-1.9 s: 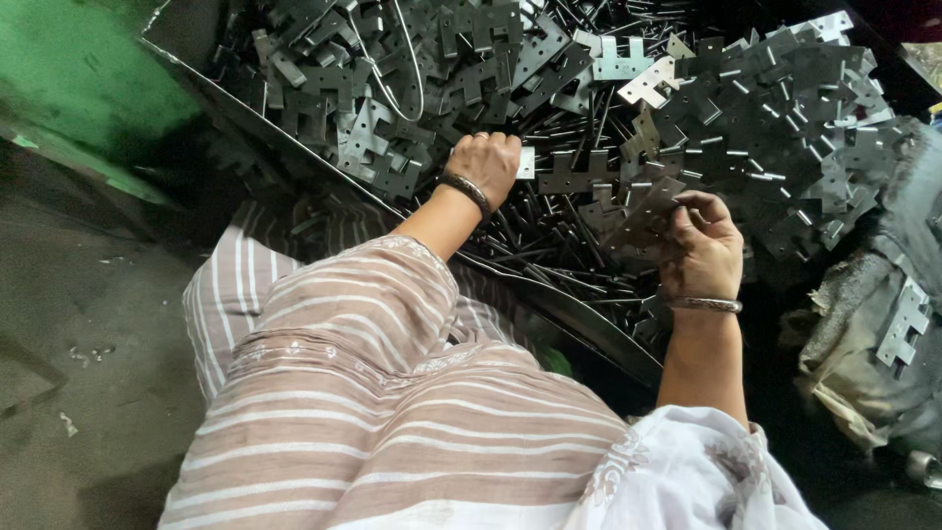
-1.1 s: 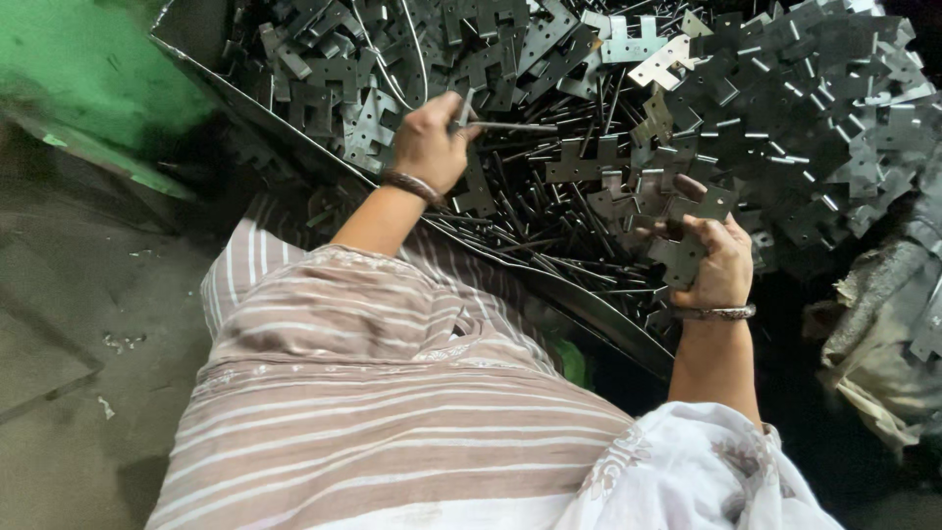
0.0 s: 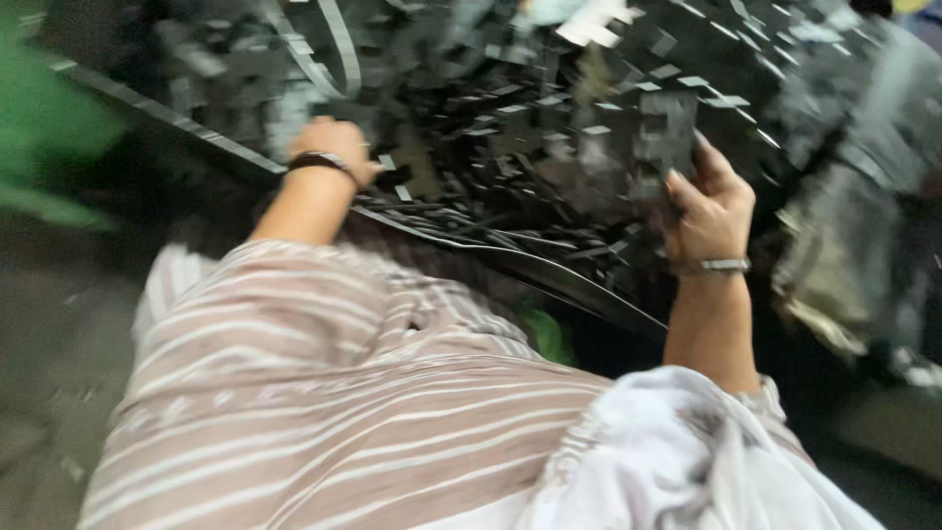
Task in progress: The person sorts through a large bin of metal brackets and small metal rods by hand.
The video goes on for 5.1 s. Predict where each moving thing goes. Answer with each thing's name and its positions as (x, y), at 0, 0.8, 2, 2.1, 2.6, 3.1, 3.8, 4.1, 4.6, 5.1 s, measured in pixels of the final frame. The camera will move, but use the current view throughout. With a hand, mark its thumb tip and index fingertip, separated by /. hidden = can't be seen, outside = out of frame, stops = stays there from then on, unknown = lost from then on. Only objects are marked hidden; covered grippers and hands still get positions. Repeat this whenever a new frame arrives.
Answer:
notched metal hinge leaf: hidden (361, 129) (290, 61) (296, 60) (354, 125) (404, 181) (577, 166) (859, 156) (874, 247) (874, 247)
notched metal hinge leaf: hidden hidden hidden hidden (608, 168) (521, 170) (592, 166) (881, 157) (890, 251) (890, 251)
left hand: (379, 169)/(343, 141) (396, 148)/(370, 133) (328, 49)/(332, 47) (326, 53)/(330, 50) (428, 206)/(433, 198) (428, 151)/(450, 145) (360, 141)/(319, 117) (341, 145)/(297, 90) (317, 143)/(308, 130) (281, 105)/(269, 52)
right hand: (667, 175)/(682, 127) (562, 181)/(565, 139) (433, 175)/(409, 140) (439, 162)/(407, 117) (604, 183)/(623, 148) (528, 179)/(536, 119) (602, 183)/(596, 146) (860, 199)/(902, 156) (674, 146)/(699, 100) (535, 136)/(524, 120)

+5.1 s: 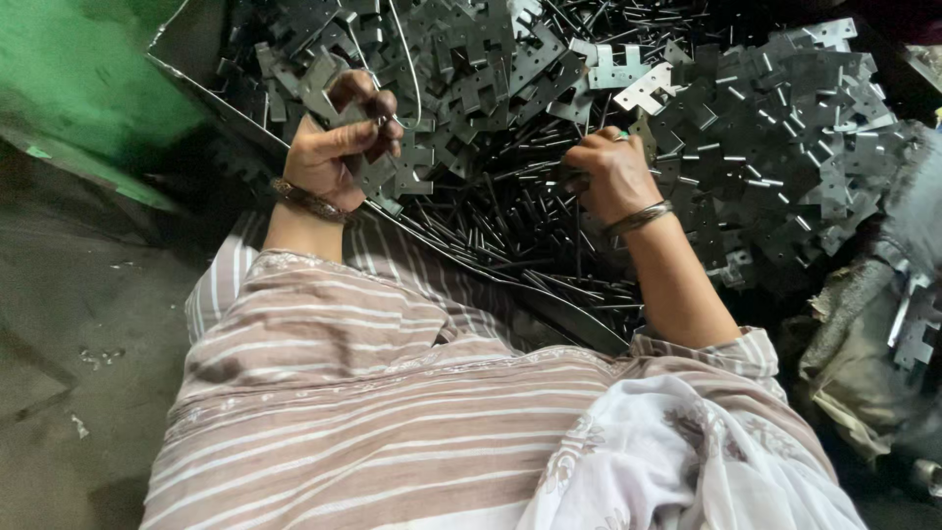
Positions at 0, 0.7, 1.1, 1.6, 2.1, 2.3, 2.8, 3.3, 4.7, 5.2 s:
notched metal hinge leaf: (361, 130) (500, 157) (447, 168) (625, 223) (828, 285) (906, 309) stops
notched metal hinge leaf: hidden (714, 199) (616, 192) (640, 221) (840, 286) (929, 314) stops
notched metal hinge leaf: hidden hidden hidden hidden hidden hidden (474, 107) (522, 150) outside hidden
notched metal hinge leaf: hidden hidden hidden hidden hidden hidden (617, 220) (687, 240) outside hidden
left hand: (371, 129)/(370, 86) (485, 162)/(486, 164) (474, 152)/(480, 136) (536, 208)/(517, 199) (426, 165)/(397, 111) (430, 179)/(433, 149) (490, 116)/(500, 73) (507, 157)/(509, 147) (470, 127)/(443, 86) (506, 141)/(506, 127)
right hand: (580, 180)/(572, 165) (702, 218)/(725, 168) (621, 220)/(642, 180) (646, 242)/(644, 211) (895, 307)/(931, 285) (726, 237)/(744, 206) (623, 228)/(629, 209) (691, 255)/(706, 217) outside (870, 264)/(889, 246)

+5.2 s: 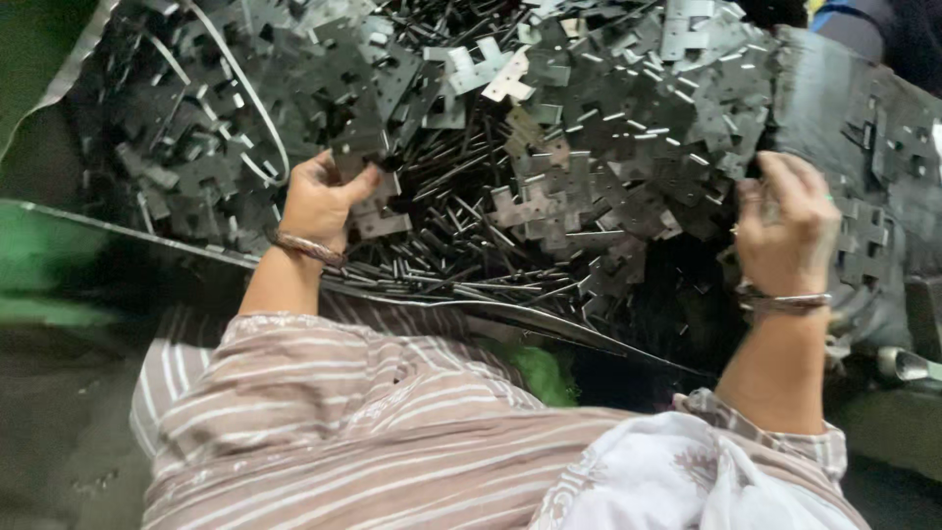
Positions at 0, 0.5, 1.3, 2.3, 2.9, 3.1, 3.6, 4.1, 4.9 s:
notched metal hinge leaf: (358, 155) (436, 168) (436, 227) hidden hidden hidden hidden hidden hidden
notched metal hinge leaf: hidden (508, 200) (531, 199) hidden hidden hidden hidden hidden hidden
notched metal hinge leaf: hidden hidden hidden hidden (387, 203) (383, 204) (374, 205) (365, 206) (441, 207)
notched metal hinge leaf: (478, 66) (478, 66) (478, 66) (478, 66) (478, 66) (478, 66) (455, 66) (545, 76) (464, 199)
left hand: (373, 171)/(371, 157) (435, 186)/(448, 176) (442, 196)/(456, 187) (353, 227)/(328, 211) (422, 221)/(417, 216) (427, 253)/(426, 253) (424, 260)/(427, 265) (381, 180)/(383, 172) (447, 221)/(460, 205)
right hand: (756, 190)/(767, 168) (517, 199)/(500, 170) (528, 230)/(509, 163) (941, 230)/outside (693, 154)/(696, 114) (501, 138)/(480, 96) (475, 111)/(457, 52) (563, 70)/(564, 46) (473, 240)/(461, 191)

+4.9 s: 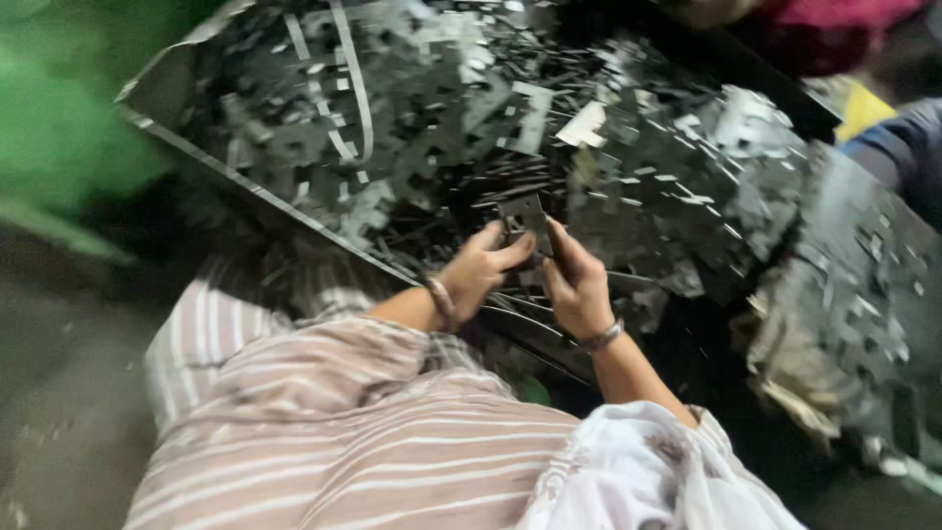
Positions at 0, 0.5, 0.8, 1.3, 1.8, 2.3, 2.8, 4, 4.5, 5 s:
notched metal hinge leaf: (515, 228) (710, 277) (894, 274) hidden hidden hidden hidden hidden hidden hidden
notched metal hinge leaf: (536, 225) (720, 284) (907, 282) hidden hidden hidden hidden hidden hidden hidden
notched metal hinge leaf: hidden hidden hidden (463, 200) (448, 188) (524, 245) (517, 239) (523, 254) (587, 254) (755, 268)
notched metal hinge leaf: hidden hidden hidden hidden hidden (642, 215) (630, 237) (545, 247) (605, 257) (775, 271)
left hand: (519, 241)/(529, 230) (438, 170)/(405, 130) (440, 185)/(416, 149) (466, 206)/(452, 195) (435, 145)/(457, 136) (528, 239)/(529, 235) (531, 240)/(533, 237) (502, 209)/(551, 229) (573, 252)/(597, 244) (381, 199)/(412, 197)
right hand: (540, 263)/(538, 217) (728, 284)/(742, 254) (900, 302)/outside (919, 307)/(935, 289) (650, 225)/(666, 178) (654, 218)/(667, 208) (637, 249)/(640, 225) (535, 268)/(581, 189) (602, 284)/(606, 240) (762, 281)/(789, 248)

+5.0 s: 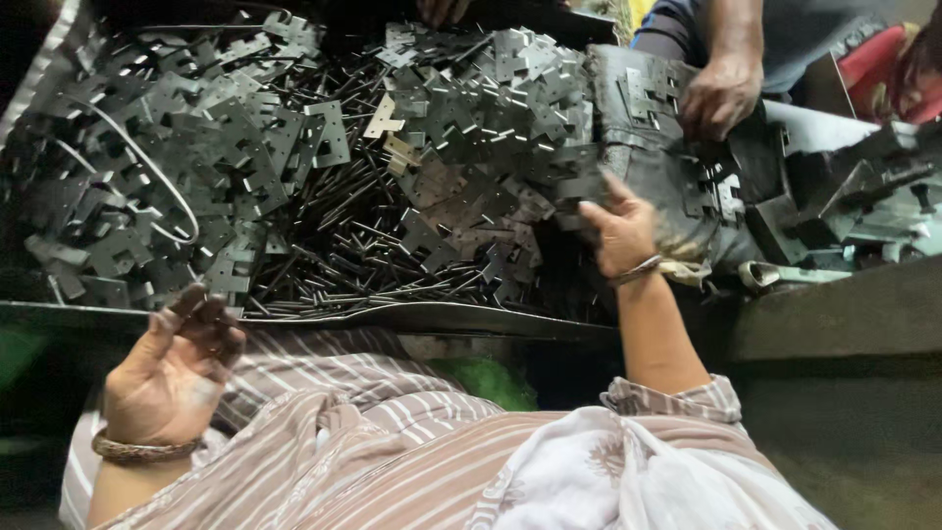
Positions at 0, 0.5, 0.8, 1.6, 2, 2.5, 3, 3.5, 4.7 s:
bent wire loop: (135, 177) (135, 177) (135, 177) outside (2, 74) outside (242, 228) hidden (160, 68)
left hand: (152, 313)/(195, 291) outside (28, 371)/(36, 360) (20, 345)/(27, 348) (21, 346)/(32, 346) (17, 347)/(30, 347) outside/(9, 350) (225, 263)/(224, 272) (26, 366)/(31, 357)
right hand: (583, 210)/(591, 171) (598, 165)/(618, 143) (355, 186)/(345, 141) (80, 104)/(81, 106) (92, 91)/(94, 107) (97, 186)/(82, 115) (350, 239)/(291, 173) (248, 185)/(239, 123) (234, 145)/(255, 74)

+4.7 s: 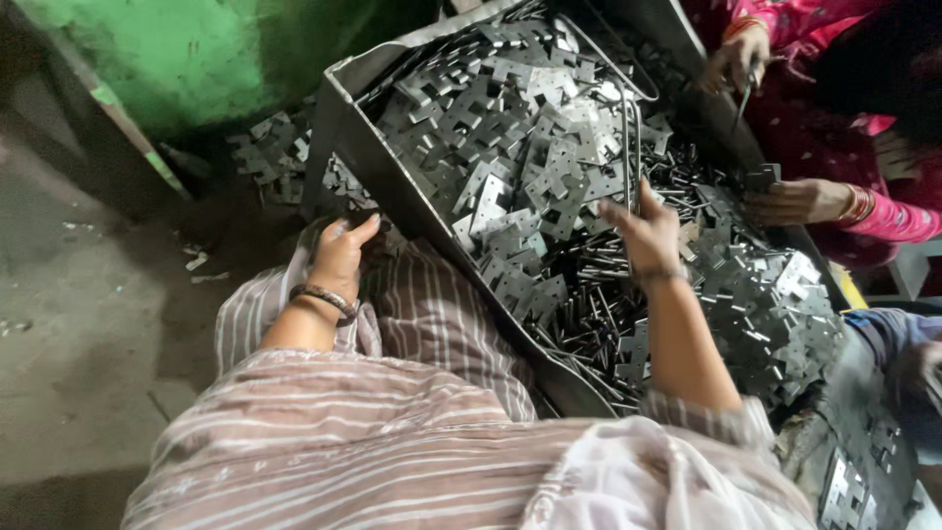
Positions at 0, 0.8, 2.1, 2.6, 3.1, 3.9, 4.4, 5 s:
bent wire loop: (631, 147) (596, 189) (429, 162) stops
notched metal hinge leaf: hidden hidden hidden (516, 247) (590, 293) (533, 294) (535, 272) (532, 303)
notched metal hinge leaf: hidden hidden hidden hidden (672, 327) (664, 352) (676, 344) (628, 320)
left hand: (377, 218)/(379, 215) (383, 224)/(383, 214) (530, 300)/(535, 272) (514, 284)/(522, 278) (569, 254)/(585, 269) (531, 285)/(532, 285) (537, 265)/(534, 270) (547, 289)/(565, 281)
right hand: (600, 204)/(640, 175) (567, 256)/(633, 207) (640, 344)/(662, 301) (627, 345)/(624, 308) (672, 342)/(693, 326) (656, 353)/(682, 336) (676, 345)/(694, 336) (625, 330)/(646, 297)

